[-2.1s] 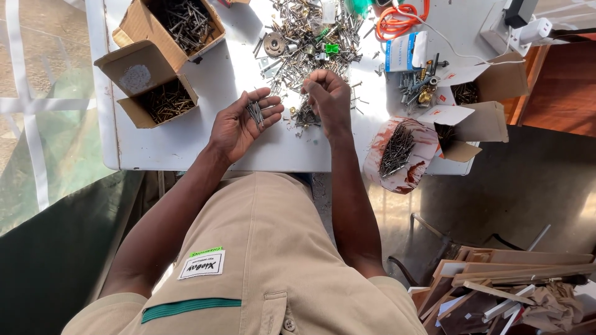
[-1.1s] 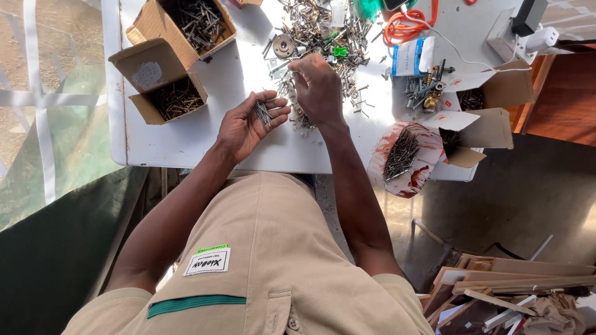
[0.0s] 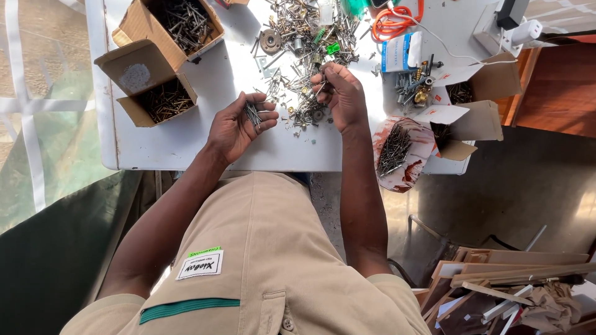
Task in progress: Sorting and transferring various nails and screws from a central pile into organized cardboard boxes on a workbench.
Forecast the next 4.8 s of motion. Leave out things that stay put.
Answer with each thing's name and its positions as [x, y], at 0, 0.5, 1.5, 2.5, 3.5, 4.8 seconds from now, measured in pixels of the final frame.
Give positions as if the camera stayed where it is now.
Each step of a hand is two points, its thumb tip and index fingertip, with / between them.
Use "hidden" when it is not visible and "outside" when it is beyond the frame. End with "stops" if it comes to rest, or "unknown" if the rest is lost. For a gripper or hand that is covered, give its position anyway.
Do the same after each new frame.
handful of silver nails: [252, 114] [253, 114] [256, 113] [239, 114] [231, 115] [230, 115]
left hand: [243, 93]/[265, 98] [244, 93]/[265, 99] [246, 95]/[266, 94] [237, 93]/[252, 89] [231, 101]/[244, 93] [221, 97]/[237, 97]
right hand: [327, 70]/[323, 69] [320, 79]/[320, 67] [272, 106]/[262, 100] [292, 91]/[295, 89] [280, 93]/[284, 90] [270, 99]/[270, 100]

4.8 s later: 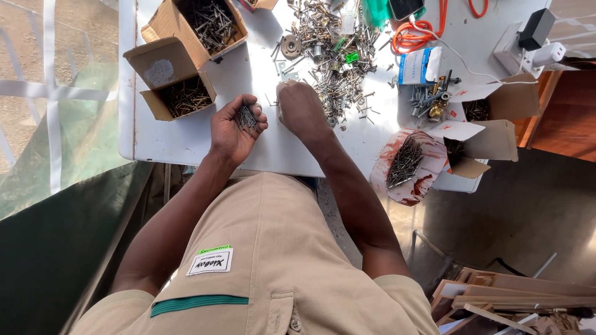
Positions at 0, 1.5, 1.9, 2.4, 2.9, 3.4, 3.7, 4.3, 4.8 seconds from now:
handful of silver nails: [245, 116] [245, 116] [242, 117] [244, 117] [255, 116] [260, 118] [257, 117] stops
left hand: [237, 98]/[253, 99] [233, 95]/[251, 96] [233, 93]/[248, 104] [238, 93]/[253, 103] [245, 95]/[269, 96] [248, 96]/[274, 96] [246, 96]/[272, 95] [245, 96]/[268, 98] [243, 96]/[266, 98]
right hand: [284, 103]/[284, 104] [259, 101]/[261, 103] [278, 49]/[282, 55] [293, 65]/[300, 72] [305, 109]/[301, 108] [312, 103]/[316, 101] [318, 101]/[320, 99] [317, 98]/[318, 96] [323, 81]/[324, 76]

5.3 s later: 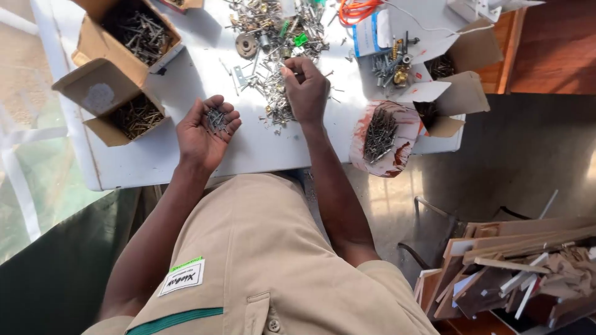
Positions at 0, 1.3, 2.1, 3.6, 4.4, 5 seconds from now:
handful of silver nails: [215, 120] hidden [335, 132] hidden hidden hidden
left hand: [199, 98]/[222, 99] [255, 96]/[261, 116] [279, 123]/[283, 133] [329, 104]/[333, 73] [263, 61]/[267, 43] [272, 53]/[270, 50]
right hand: [286, 69]/[285, 68] [239, 93]/[213, 95] [344, 114]/[331, 116] [396, 146]/[402, 149] [356, 112]/[361, 107] [284, 126]/[286, 125]

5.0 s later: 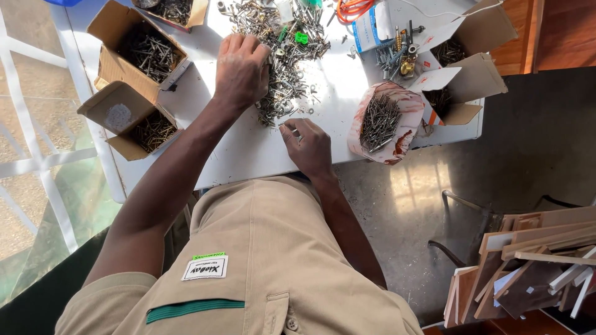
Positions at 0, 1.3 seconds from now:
left hand: [266, 59]/[264, 57] [236, 50]/[242, 57]
right hand: [283, 128]/[285, 127] [271, 96]/[269, 89]

